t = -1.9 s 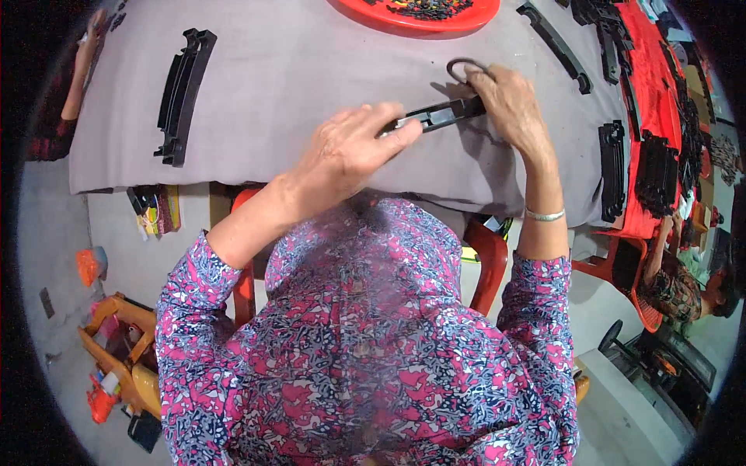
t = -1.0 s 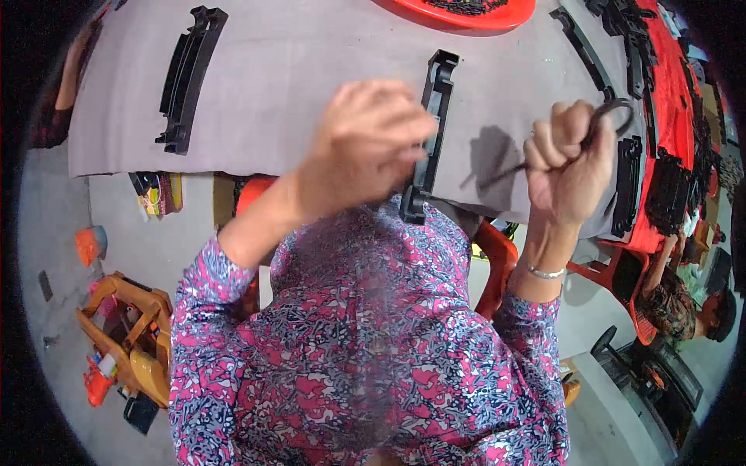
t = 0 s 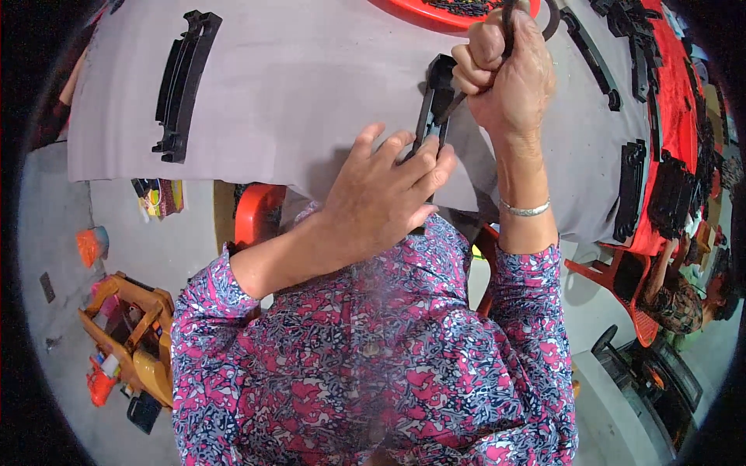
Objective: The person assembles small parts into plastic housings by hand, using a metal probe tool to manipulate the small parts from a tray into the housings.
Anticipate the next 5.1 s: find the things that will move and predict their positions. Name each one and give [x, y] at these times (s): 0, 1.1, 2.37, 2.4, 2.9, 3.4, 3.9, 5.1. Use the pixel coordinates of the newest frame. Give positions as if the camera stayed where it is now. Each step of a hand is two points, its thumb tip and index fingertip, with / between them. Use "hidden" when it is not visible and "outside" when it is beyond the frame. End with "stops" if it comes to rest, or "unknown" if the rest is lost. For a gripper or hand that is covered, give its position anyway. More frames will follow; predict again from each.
long black plastic housing: [431, 137] [431, 140] [436, 142] [436, 142] [431, 150] [366, 107] [339, 94] [206, 74]
metal probe with ring handle: [495, 61] [474, 41] [463, 140] [462, 139] [454, 140] [399, 80] [478, 97] [585, 97]
left hand: [422, 211]/[453, 156] [423, 215]/[453, 161] [422, 199]/[421, 128] [422, 197]/[420, 128] [427, 194]/[421, 146] [376, 180]/[371, 150] [342, 139]/[332, 126] [232, 115]/[218, 94]
right hand: [533, 16]/[514, 41] outside/[484, 34] [443, 152]/[453, 113] [445, 153]/[454, 114] [439, 150]/[449, 124] [381, 92]/[389, 70] [456, 91]/[463, 77] [571, 91]/[574, 87]

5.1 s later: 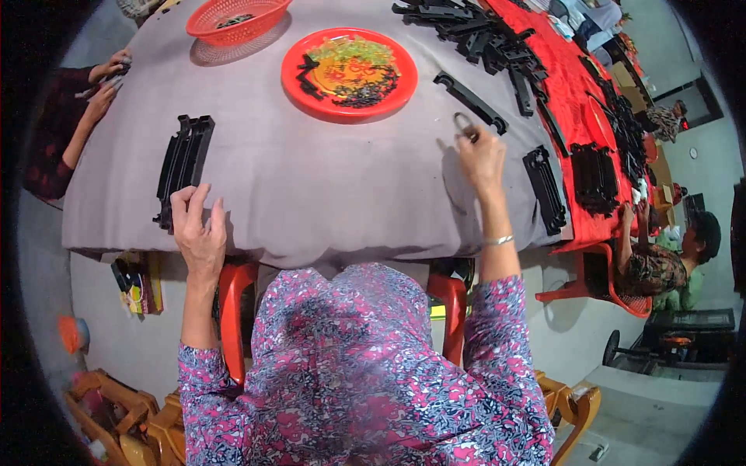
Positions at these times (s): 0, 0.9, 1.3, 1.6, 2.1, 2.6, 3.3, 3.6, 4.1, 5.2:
long black plastic housing: [472, 101] [442, 132] [331, 192] [328, 193] [326, 187] [331, 169] [341, 183] [348, 185] [342, 183] [333, 193]
metal probe with ring handle: [472, 135] [493, 142] [397, 172] [418, 155] [438, 145] stops
left hand: [213, 203]/[204, 184] [290, 219]/[288, 191] [310, 207]/[310, 173] [306, 206]/[306, 179] [308, 210]/[299, 189] [349, 239]/[330, 194] [330, 202]/[332, 172] [334, 203]/[334, 179] [335, 204]/[336, 175] [337, 210]/[336, 183]
right hand: [460, 136]/[463, 132] [467, 150]/[472, 151] [372, 195]/[379, 187] [399, 159]/[405, 165] [432, 142]/[439, 138] [333, 186]/[349, 196] [369, 180]/[364, 167] [409, 77]/[409, 75] [399, 64]/[413, 62] [362, 193]/[353, 179]

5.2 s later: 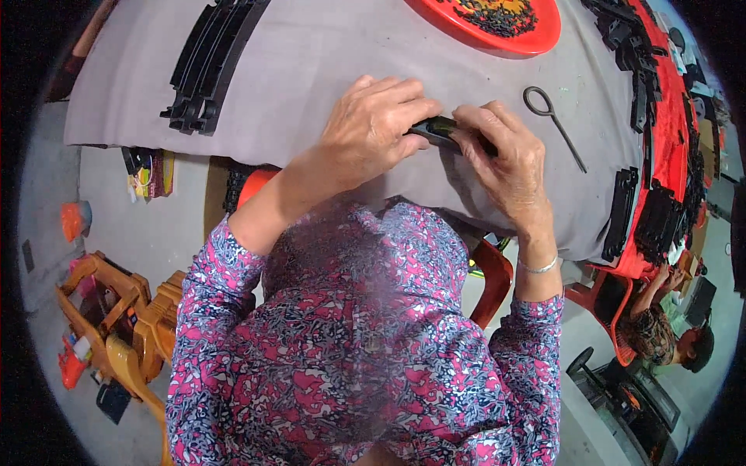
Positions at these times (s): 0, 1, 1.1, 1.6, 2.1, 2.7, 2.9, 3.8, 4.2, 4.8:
long black plastic housing: [434, 129] [429, 131] [428, 131] [445, 135] [456, 138] [456, 137] [454, 138] [447, 136] [452, 139] [438, 134]
metal probe with ring handle: [556, 121] [556, 121] [556, 121] [556, 121] [553, 118] [616, 143] [578, 127] [558, 123] [553, 127] [545, 124]
small green translucent vial: [429, 126] [435, 126] [435, 128] [448, 131] [454, 132] [454, 132] [454, 132] [451, 131] [455, 134] [447, 130]
left hand: [421, 144]/[433, 111] [417, 139]/[429, 119] [418, 140]/[431, 118] [418, 144]/[436, 111] [432, 146]/[450, 118] [432, 148]/[443, 120] [429, 147]/[444, 120] [443, 147]/[440, 119] [436, 158]/[449, 120] [369, 55]/[355, 81]
right hand: [462, 138]/[459, 117] [454, 131]/[449, 117] [452, 131]/[450, 117] [491, 112]/[486, 96] [553, 128]/[554, 103] [639, 130]/[612, 126] [638, 106]/[593, 129] [600, 107]/[569, 133] [549, 111]/[549, 126] [500, 12]/[500, 11]

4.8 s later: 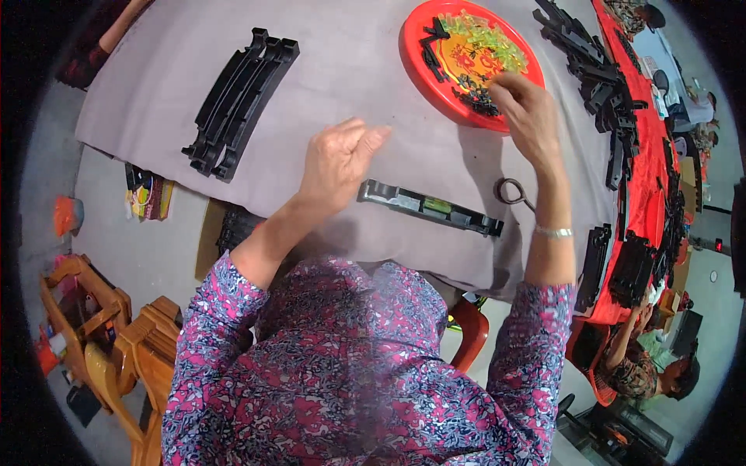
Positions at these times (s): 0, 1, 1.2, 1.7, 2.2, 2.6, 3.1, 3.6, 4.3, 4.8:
small black plastic clip: hidden [475, 80] [467, 132] [432, 170] [441, 190] [462, 194] [438, 198] [435, 197] [441, 199] [449, 202]
left hand: [377, 129]/[361, 149] [378, 122]/[381, 134] [396, 138]/[410, 140] [423, 173]/[432, 155] [415, 189]/[431, 181] [417, 196]/[439, 173] [420, 212]/[439, 173] [421, 211]/[437, 173] [410, 212]/[423, 203] [409, 213]/[428, 205]
right hand: [493, 91]/[493, 89] [474, 89]/[474, 96] [474, 137]/[468, 135] [448, 174]/[446, 155] [456, 191]/[447, 191] [474, 200]/[472, 201] [457, 204]/[458, 203] [456, 200]/[467, 191] [462, 201]/[476, 194] [470, 205]/[479, 195]

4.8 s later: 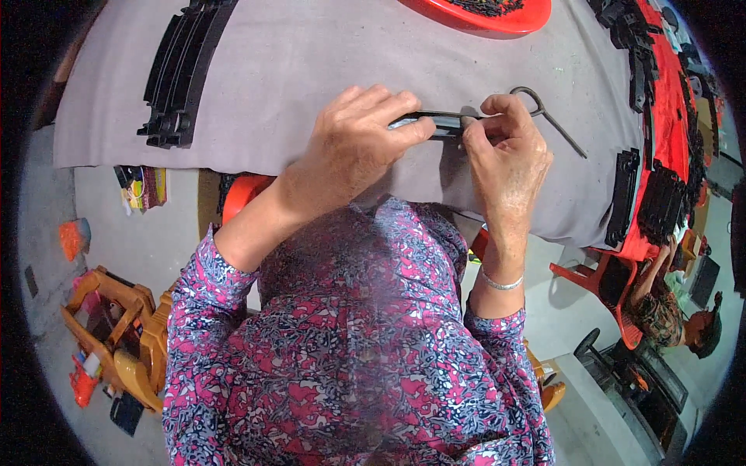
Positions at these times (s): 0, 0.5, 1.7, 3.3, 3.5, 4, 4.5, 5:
long black plastic housing: [429, 125] [436, 125] [442, 127] [436, 129] [437, 130] [444, 129] stops
metal probe with ring handle: [549, 118] [549, 118] [587, 113] [502, 101] [508, 108] [507, 121] [522, 132] [558, 125]
left hand: [401, 139]/[423, 126] [426, 144]/[444, 127] [426, 143]/[443, 127] [433, 154]/[455, 134] [432, 153]/[456, 132] [432, 148]/[458, 129] [437, 150]/[460, 132] [427, 143]/[459, 126]
right hand: [476, 122]/[486, 110] [476, 124]/[484, 114] [589, 108]/[586, 98] [487, 64]/[504, 106] [492, 67]/[510, 112] [475, 100]/[480, 111] [487, 118]/[476, 117] [591, 97]/[559, 130]

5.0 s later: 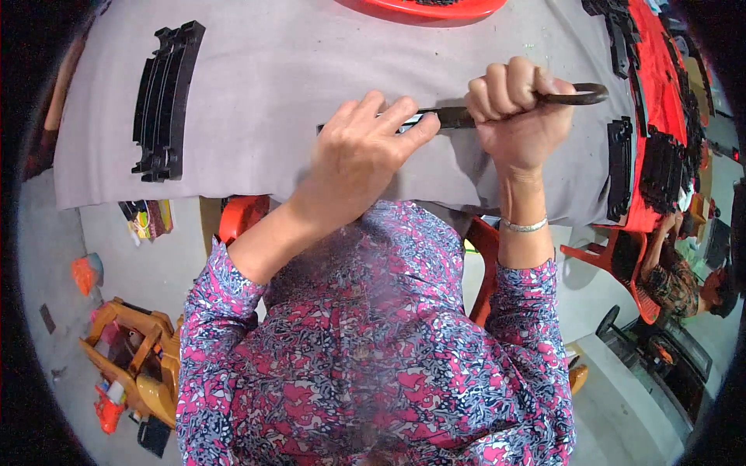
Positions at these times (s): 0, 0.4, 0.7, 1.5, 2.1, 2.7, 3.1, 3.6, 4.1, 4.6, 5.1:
metal probe with ring handle: [525, 101] [531, 108] [536, 111] [519, 112] [509, 110] [519, 107] [527, 100] [530, 101] [535, 105] [525, 111] [585, 95]
right hand: [557, 66]/[530, 107] [567, 81]/[535, 112] [572, 85]/[541, 114] [546, 83]/[525, 121] [506, 74]/[501, 121] [540, 71]/[516, 113] [553, 66]/[529, 109] [558, 66]/[533, 107] [575, 77]/[534, 113] [576, 83]/[525, 113] [605, 64]/[581, 102]

